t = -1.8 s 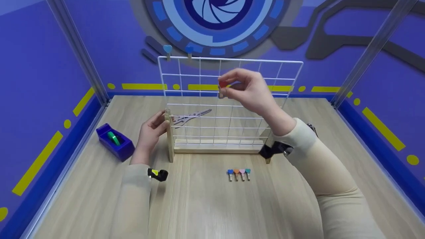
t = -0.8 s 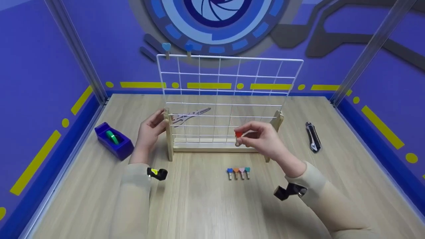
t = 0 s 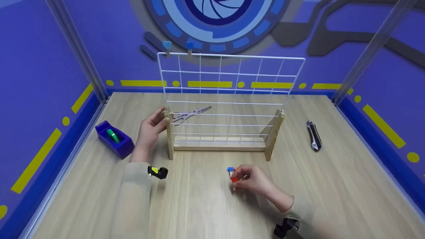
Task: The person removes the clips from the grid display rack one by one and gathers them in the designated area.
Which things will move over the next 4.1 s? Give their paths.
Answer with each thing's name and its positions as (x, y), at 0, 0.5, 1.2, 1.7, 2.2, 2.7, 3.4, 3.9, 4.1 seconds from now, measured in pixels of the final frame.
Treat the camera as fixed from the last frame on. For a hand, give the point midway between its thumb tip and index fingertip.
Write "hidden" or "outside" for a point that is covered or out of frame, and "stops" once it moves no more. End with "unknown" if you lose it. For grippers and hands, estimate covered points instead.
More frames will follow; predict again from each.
right hand: (235, 183) (234, 187) (234, 184) (235, 170) (229, 144) (222, 101) (200, 45) (191, 50) (191, 51)

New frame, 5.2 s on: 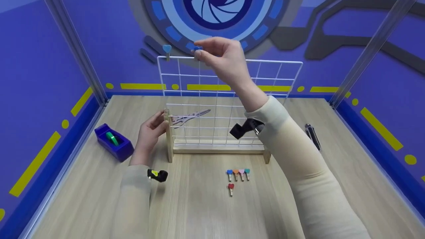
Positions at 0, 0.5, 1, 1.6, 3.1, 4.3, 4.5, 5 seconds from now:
dark blue heart wooden clip: (198, 52) (210, 91) (224, 114) (237, 143) (238, 190) stops
right hand: (198, 52) (212, 90) (225, 114) (238, 143) (239, 190) (241, 176) (238, 170) (227, 142)

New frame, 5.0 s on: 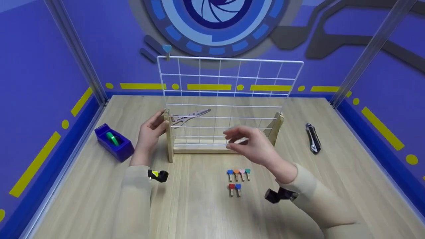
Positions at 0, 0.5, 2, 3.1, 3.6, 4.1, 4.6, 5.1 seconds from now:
light blue heart wooden clip: (167, 51) (167, 51) (166, 52) (170, 53) (194, 88) (218, 119) (232, 141) (241, 159)
right hand: (227, 142) (210, 103) (168, 54) (173, 52) (196, 86) (218, 119) (232, 142) (241, 159)

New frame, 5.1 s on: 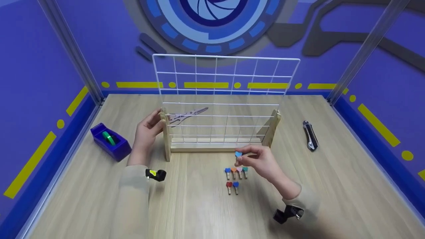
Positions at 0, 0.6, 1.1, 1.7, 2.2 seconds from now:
light blue heart wooden clip: (238, 157) (247, 177) (243, 188) stops
right hand: (238, 157) (247, 176) (244, 186) stops

